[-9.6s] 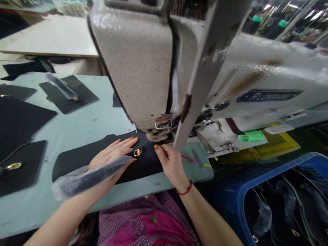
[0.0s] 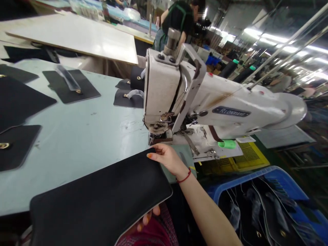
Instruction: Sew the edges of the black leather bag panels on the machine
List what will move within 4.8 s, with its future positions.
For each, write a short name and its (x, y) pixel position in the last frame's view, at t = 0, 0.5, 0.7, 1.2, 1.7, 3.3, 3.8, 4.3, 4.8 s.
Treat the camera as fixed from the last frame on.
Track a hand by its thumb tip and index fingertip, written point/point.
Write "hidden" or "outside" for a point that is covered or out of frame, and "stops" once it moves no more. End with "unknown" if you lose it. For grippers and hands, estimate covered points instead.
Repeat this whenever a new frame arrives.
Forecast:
black leather bag panel with handle: (102, 202) (116, 154) (119, 143) (126, 117) stops
black leather bag panel with handle: (71, 85) (71, 85) (71, 85) (71, 85) (71, 85) (71, 85) (80, 84) (50, 103) (123, 179)
black leather bag panel with handle: (20, 99) (20, 99) (20, 99) (20, 99) outside (40, 143) stops

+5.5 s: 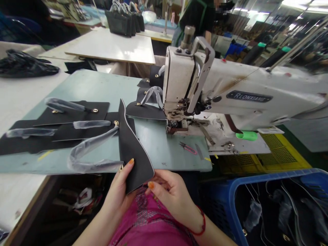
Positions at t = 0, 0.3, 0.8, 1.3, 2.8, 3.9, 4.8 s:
black leather bag panel with handle: (133, 152) (134, 150) (151, 118) (154, 122) (154, 125) (150, 121) (143, 130)
left hand: (135, 163)/(136, 160) (136, 160)/(137, 160) (155, 129)/(152, 129) unknown
right hand: (149, 183)/(141, 177) (151, 169)/(145, 173) (166, 137)/(164, 149) (169, 127)/(166, 137) (167, 128)/(160, 137) (164, 125)/(159, 136) (169, 127)/(171, 140)

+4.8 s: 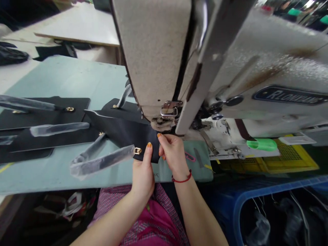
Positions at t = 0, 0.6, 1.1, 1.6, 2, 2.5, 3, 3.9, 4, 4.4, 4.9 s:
black leather bag panel with handle: (120, 109) (120, 109) (116, 107) (110, 104) (39, 18) (128, 49) (128, 49) hidden hidden hidden hidden
black leather bag panel with handle: (128, 135) (129, 145) (129, 145) (129, 145) (129, 145) (129, 145) (127, 144) (121, 149) (121, 148) (120, 141) (122, 142)
pink thread snips: (190, 156) (190, 156) (188, 153) (145, 131) (178, 161) (183, 149) (190, 150) stops
left hand: (151, 144)/(150, 139) (161, 179)/(167, 172) (137, 123)/(148, 119) (123, 109)/(134, 95) (22, 19)/(28, 15) (122, 93)/(136, 86) (140, 162)/(136, 147) unknown
right hand: (158, 134)/(161, 151) (178, 147)/(175, 147) (192, 155)/(188, 153) (148, 136)/(150, 138) (173, 163)/(172, 163) (184, 151)/(185, 146) (162, 144)/(166, 155) (158, 144)/(166, 158) (158, 143)/(165, 156) (158, 137)/(164, 152) (157, 151)/(156, 162)

